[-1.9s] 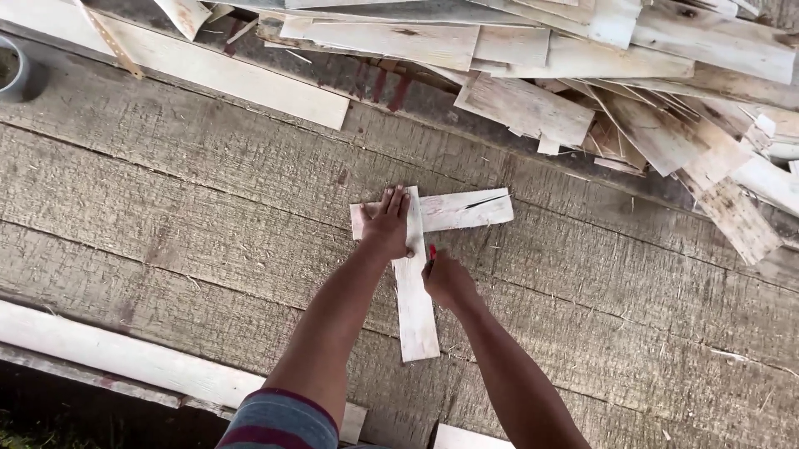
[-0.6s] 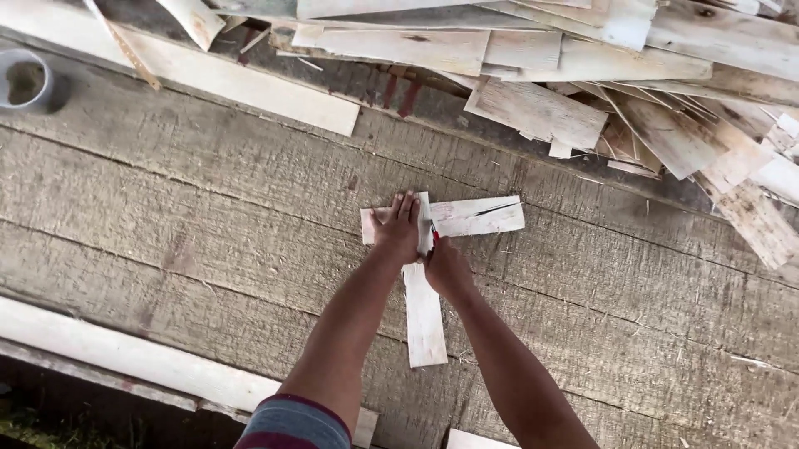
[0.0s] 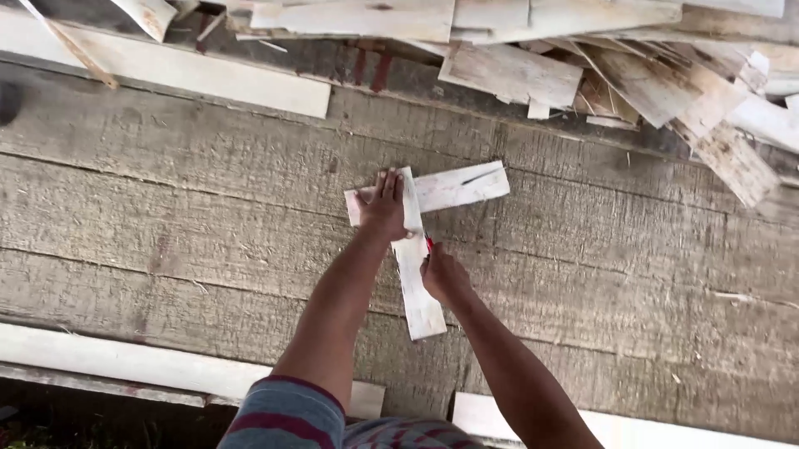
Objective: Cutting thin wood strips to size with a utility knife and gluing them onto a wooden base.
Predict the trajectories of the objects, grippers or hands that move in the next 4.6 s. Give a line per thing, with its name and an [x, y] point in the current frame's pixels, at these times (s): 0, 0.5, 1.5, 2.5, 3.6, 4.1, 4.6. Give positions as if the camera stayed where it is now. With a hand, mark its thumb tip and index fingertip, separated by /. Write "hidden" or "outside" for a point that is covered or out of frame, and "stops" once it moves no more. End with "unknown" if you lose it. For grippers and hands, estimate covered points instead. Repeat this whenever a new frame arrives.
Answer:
red utility knife: [429, 249] [431, 268] [471, 227] [463, 239] [431, 229] [426, 225] [429, 236]
cracked wood strip with pink marks: [431, 192] [428, 196] [437, 207] [432, 220] stops
pale wood strip: [413, 259] [406, 276] [383, 322] stops
left hand: [409, 234]/[399, 178] [396, 208]/[372, 187] [379, 211]/[380, 213] [375, 218]/[361, 216] [382, 226]/[361, 230] stops
right hand: [424, 261]/[431, 259] [420, 284]/[433, 278] [460, 204]/[468, 221] [442, 227]/[459, 234] [416, 233]/[431, 234] [414, 233]/[424, 233] [416, 249]/[426, 251]

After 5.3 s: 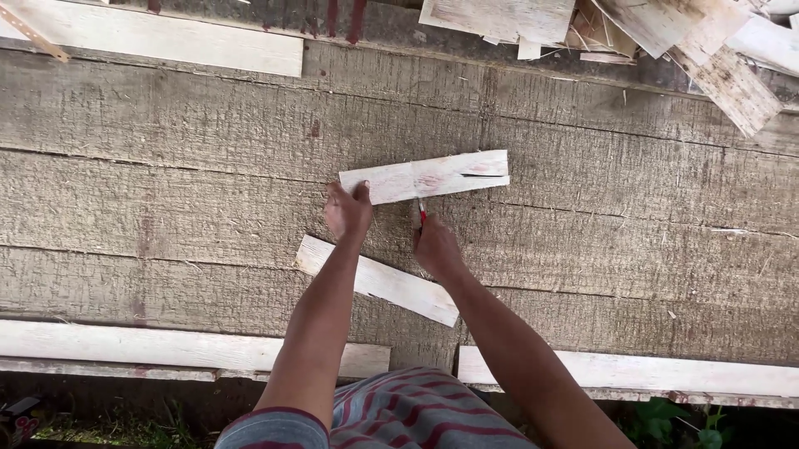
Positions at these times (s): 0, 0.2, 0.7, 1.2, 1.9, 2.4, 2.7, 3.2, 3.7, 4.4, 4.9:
red utility knife: [423, 218] [424, 222] [408, 263] [400, 264] [418, 188] [415, 181] [413, 180] [414, 204] [414, 224] [419, 215] [417, 214]
left hand: [368, 185]/[345, 189] [368, 184]/[345, 188] [360, 181]/[347, 180] [369, 173]/[360, 171] [407, 190]/[399, 157] [404, 196]/[397, 159] [399, 202]/[396, 161] [401, 198]/[395, 161] [400, 199]/[394, 160] stops
right hand: [411, 232]/[422, 233] [416, 233]/[426, 234] [401, 289]/[417, 264] [400, 289]/[410, 266] [409, 192]/[421, 198] [408, 189]/[417, 191] [403, 189]/[415, 194] [403, 215]/[413, 216] [401, 236]/[412, 235] [410, 225]/[420, 228] [407, 226]/[417, 226]

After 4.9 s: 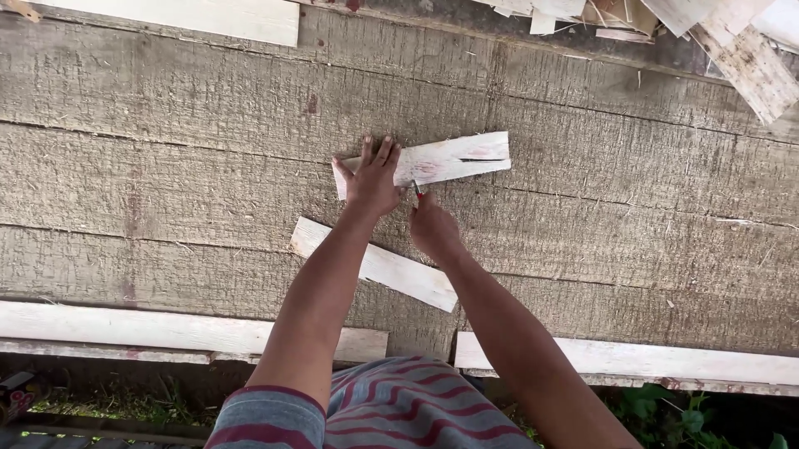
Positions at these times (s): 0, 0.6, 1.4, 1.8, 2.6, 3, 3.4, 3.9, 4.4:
red utility knife: [419, 198] [432, 226] [423, 204] [470, 192] [419, 272] [460, 234] [468, 280] [468, 291] [486, 312]
cracked wood strip with pink marks: [423, 162] [423, 160] [465, 155] [468, 152] [467, 192] stops
pale wood strip: [376, 264] [376, 264] [376, 264] [376, 264] [380, 263] [418, 207] stops
small rectangular wood piece: hidden hidden [376, 178] [403, 186] [365, 224] [376, 241] [427, 277] [417, 272] [419, 307]
left hand: [402, 188]/[397, 145] [399, 186]/[399, 144] [393, 202]/[392, 161] [419, 206]/[408, 162] [381, 246]/[361, 207] [389, 265]/[375, 223] [435, 295]/[432, 257] [372, 257]/[383, 269] [364, 277]/[381, 293]
right hand: [409, 210]/[419, 211] [415, 227]/[427, 229] [414, 205]/[423, 208] [464, 174]/[474, 175] [414, 304]/[421, 265] [447, 256]/[460, 218] [452, 281]/[459, 265] [453, 292]/[463, 273] [469, 298]/[474, 300]

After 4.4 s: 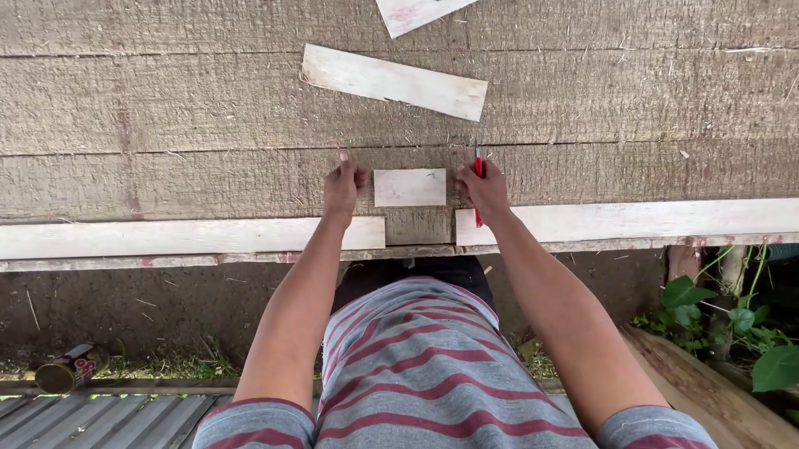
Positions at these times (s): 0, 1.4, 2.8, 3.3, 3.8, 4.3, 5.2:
red utility knife: [478, 181] [461, 198] [461, 202] [458, 204] [460, 200] [467, 188] [454, 164]
small rectangular wood piece: [409, 187] [419, 222] stops
left hand: [347, 157]/[368, 175] [392, 188]/[391, 205] [385, 216]/[386, 214] [385, 217]/[385, 215] [383, 214]/[385, 212] [386, 203]/[390, 196] [388, 169]/[377, 151]
right hand: [458, 168]/[465, 172] [454, 210]/[455, 201] [456, 214]/[457, 207] [455, 215]/[459, 208] [453, 215]/[457, 208] [454, 199]/[459, 196] [439, 160]/[449, 142]

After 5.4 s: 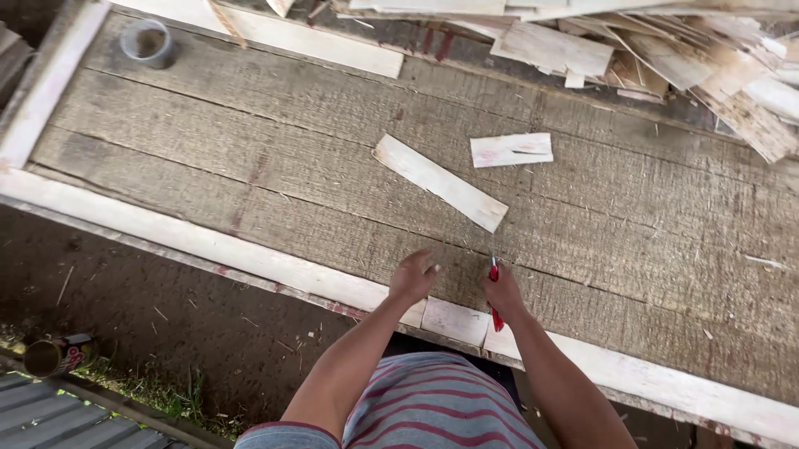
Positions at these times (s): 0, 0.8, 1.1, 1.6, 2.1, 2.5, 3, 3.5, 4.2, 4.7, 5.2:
red utility knife: [494, 287] [473, 288] [443, 272] [338, 232] [327, 213] [325, 212] [262, 143] [209, 28] [226, 3] [209, 1] [178, 29]
long strip of perforated paper tape: [226, 22] [226, 22] [226, 22] [226, 22] [226, 22] [226, 22] [226, 22] [226, 22] outside outside outside
left hand: [439, 268]/[435, 252] [407, 289]/[402, 280] [378, 280]/[377, 279] [248, 251]/[256, 252] [197, 222]/[206, 220] [183, 183]/[193, 183] [156, 121]/[165, 122] [144, 18]/[149, 18] [209, 3]/[216, 8] outside [154, 5]/outside
right hand: [482, 279]/[491, 269] [453, 284]/[458, 280] [429, 272]/[436, 274] [324, 232]/[336, 238] [312, 219]/[330, 223] [309, 215]/[325, 224] [249, 132]/[258, 135] [195, 25]/[205, 29] [209, 9]/[222, 17] outside [170, 11]/[177, 18]

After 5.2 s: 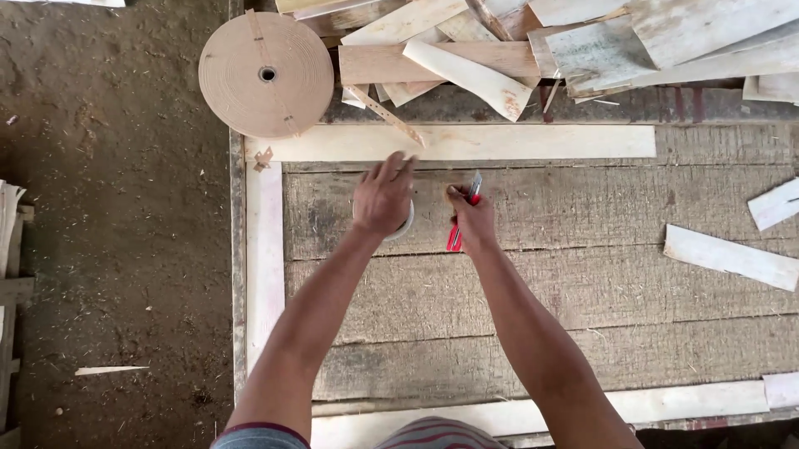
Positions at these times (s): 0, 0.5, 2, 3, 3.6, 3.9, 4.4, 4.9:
red utility knife: [466, 211] [492, 290] [764, 424] outside outside outside outside outside
plastic cup with brown contents: [390, 215] [412, 233] [711, 343] [783, 325] stops
short piece of brown paper tape: [452, 193] [486, 244] [763, 386] [771, 367] [783, 369] [781, 365] [786, 365] outside
left hand: [407, 184]/[415, 159] [395, 254]/[388, 233] [697, 353]/[670, 330] [748, 379]/[743, 371] [778, 413]/[778, 381] [777, 410]/[778, 384] [764, 407]/[766, 378] [766, 408]/[770, 382]
right hand: [447, 192]/[449, 194] [475, 269]/[472, 267] [763, 398]/[754, 394] outside/[798, 368] outside/[796, 367] outside/[798, 368] outside outside

